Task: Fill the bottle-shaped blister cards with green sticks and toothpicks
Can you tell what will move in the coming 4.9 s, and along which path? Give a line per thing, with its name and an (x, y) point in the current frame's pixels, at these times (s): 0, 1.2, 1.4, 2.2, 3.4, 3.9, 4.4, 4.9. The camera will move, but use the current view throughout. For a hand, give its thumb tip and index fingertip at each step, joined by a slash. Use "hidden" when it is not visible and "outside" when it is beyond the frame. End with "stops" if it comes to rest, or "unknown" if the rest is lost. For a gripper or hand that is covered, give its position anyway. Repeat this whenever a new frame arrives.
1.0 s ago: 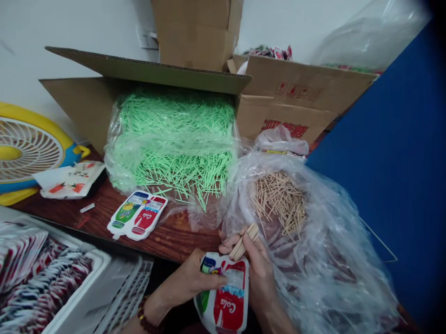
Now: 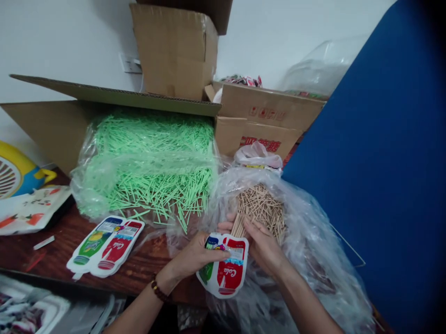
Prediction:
twin-bottle cola and lemon pouch: (223, 264) (227, 258) (227, 258) (225, 255) (226, 244) (248, 255) (286, 251) (329, 247)
bunch of tan toothpicks: (238, 225) (246, 224) (245, 224) (238, 244) (248, 238) (283, 259) hidden hidden
left hand: (231, 256)/(233, 252) (239, 248)/(238, 248) (238, 248)/(238, 248) (234, 245)/(232, 246) (232, 236)/(223, 243) (266, 258)/(265, 265) (259, 287)/(269, 271) (112, 231)/(107, 224)
right hand: (244, 218)/(230, 217) (257, 204)/(235, 206) (252, 205)/(232, 206) (245, 230)/(234, 225) (239, 243)/(237, 235) (279, 265)/(272, 266) unknown

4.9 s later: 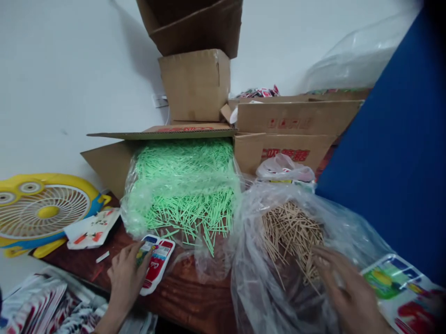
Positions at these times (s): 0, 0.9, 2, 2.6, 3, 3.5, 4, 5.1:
twin-bottle cola and lemon pouch: (151, 263) (151, 263) (144, 260) (132, 255) (173, 301) (179, 330) outside outside
bunch of green sticks: hidden hidden (217, 225) (214, 234) (220, 232) (219, 232) (207, 250) (202, 258)
left hand: (151, 251)/(146, 243) (142, 245)/(138, 250) (132, 245)/(134, 245) (119, 241)/(124, 238) (166, 271)/(163, 276) (174, 290)/(173, 298) (185, 317)/(189, 323) (184, 319)/(188, 326)
right hand: (292, 258)/(285, 246) (212, 213)/(212, 214) (210, 225)/(211, 227) (212, 234)/(213, 237) (218, 227)/(220, 225) (218, 225)/(220, 224) (209, 238)/(210, 238) (206, 245)/(203, 243)

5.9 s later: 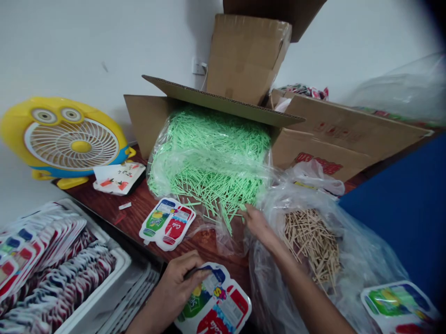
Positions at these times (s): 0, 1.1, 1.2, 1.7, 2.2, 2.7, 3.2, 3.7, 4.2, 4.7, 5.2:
twin-bottle cola and lemon pouch: (215, 302) (216, 299) (219, 300) (232, 308) (236, 314) (239, 312) (238, 306) (241, 292) (247, 276) (251, 265) (266, 293)
bunch of green sticks: (243, 214) (241, 225) (246, 226) (246, 252) (249, 253) (256, 257) (252, 257) (239, 253) (238, 255) hidden hidden
left hand: (209, 269)/(203, 284) (206, 262)/(204, 277) (209, 263)/(205, 280) (221, 263)/(218, 282) (223, 270)/(228, 285) (224, 268)/(226, 285) (226, 265)/(229, 272) (231, 252)/(233, 259) (236, 244)/(240, 250) (241, 242)/(244, 252) (263, 278)/(261, 264)
right hand: (241, 210)/(242, 213) (243, 217)/(240, 217) (250, 218)/(248, 216) (253, 245)/(250, 243) (255, 241)/(253, 239) (260, 249)/(261, 246) (256, 251)/(255, 251) (248, 254)/(234, 231) (266, 257)/(250, 236) (272, 260)/(257, 247) (281, 268)/(268, 251)

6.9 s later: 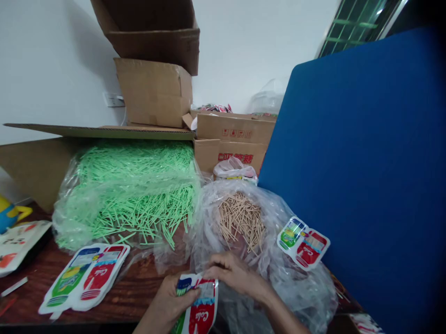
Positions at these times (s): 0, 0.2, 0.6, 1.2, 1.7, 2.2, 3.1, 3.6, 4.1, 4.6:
twin-bottle cola and lemon pouch: (195, 304) (194, 305) (190, 309) (181, 312) (182, 316) (179, 321) (176, 324) (182, 325) (183, 326) (186, 327)
left hand: (204, 290)/(197, 297) (202, 293)/(195, 305) (195, 299)/(190, 310) (189, 296)/(183, 309) (190, 299)/(184, 310) (187, 298)/(181, 311) (187, 299)/(182, 311) (192, 300)/(188, 314) (192, 302)/(188, 312) (195, 301)/(191, 313)
right hand: (205, 271)/(210, 280) (243, 230)/(242, 235) (253, 218)/(254, 224) (258, 239)/(249, 233) (247, 232)/(245, 237) (234, 236)/(232, 235) (237, 237)/(235, 239) (234, 242)/(232, 248) (235, 244)/(233, 251) (239, 234)/(241, 239)

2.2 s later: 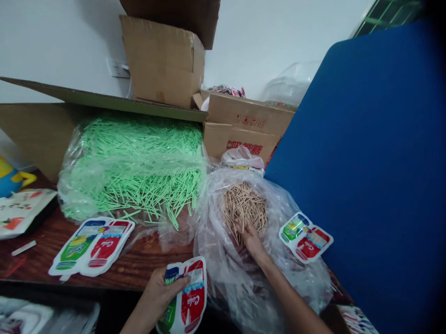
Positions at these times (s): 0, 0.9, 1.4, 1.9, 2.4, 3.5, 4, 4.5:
twin-bottle cola and lemon pouch: (183, 295) (181, 297) (187, 299) (187, 299) (191, 301) (216, 317) (217, 321) (213, 320)
bunch of tan toothpicks: (242, 227) (241, 229) (241, 232) (243, 233) (247, 229) (236, 244) (232, 247) (232, 250)
left hand: (192, 276)/(185, 286) (192, 277)/(187, 287) (197, 279)/(192, 290) (196, 280)/(192, 288) (200, 279)/(195, 289) (223, 302)/(215, 313) (226, 308)/(216, 323) (222, 307)/(215, 323)
right hand: (238, 223)/(236, 222) (242, 225)/(239, 226) (239, 229)/(235, 234) (239, 230)/(236, 237) (244, 222)/(245, 227) (240, 237)/(242, 231) (236, 235)/(237, 234) (235, 236)/(237, 235)

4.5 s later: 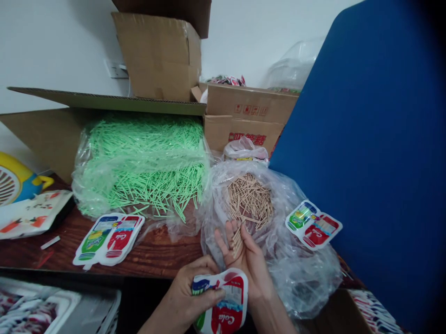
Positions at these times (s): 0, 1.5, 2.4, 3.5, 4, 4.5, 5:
twin-bottle cola and lemon pouch: (220, 302) (209, 297) (210, 297) (209, 305) (205, 289) (195, 271) (186, 265)
bunch of tan toothpicks: (236, 238) (244, 222) (249, 226) (228, 250) (217, 258) (207, 260) (198, 253)
left hand: (228, 290)/(222, 304) (216, 283)/(209, 289) (216, 283)/(209, 290) (217, 292)/(216, 279) (210, 272)/(212, 266) (199, 258)/(189, 266) (187, 250)/(186, 250)
right hand: (239, 225)/(240, 225) (244, 221)/(242, 220) (248, 223)/(247, 223) (229, 244)/(224, 246) (220, 246)/(212, 230) (202, 271)/(198, 253) (193, 264)/(192, 251)

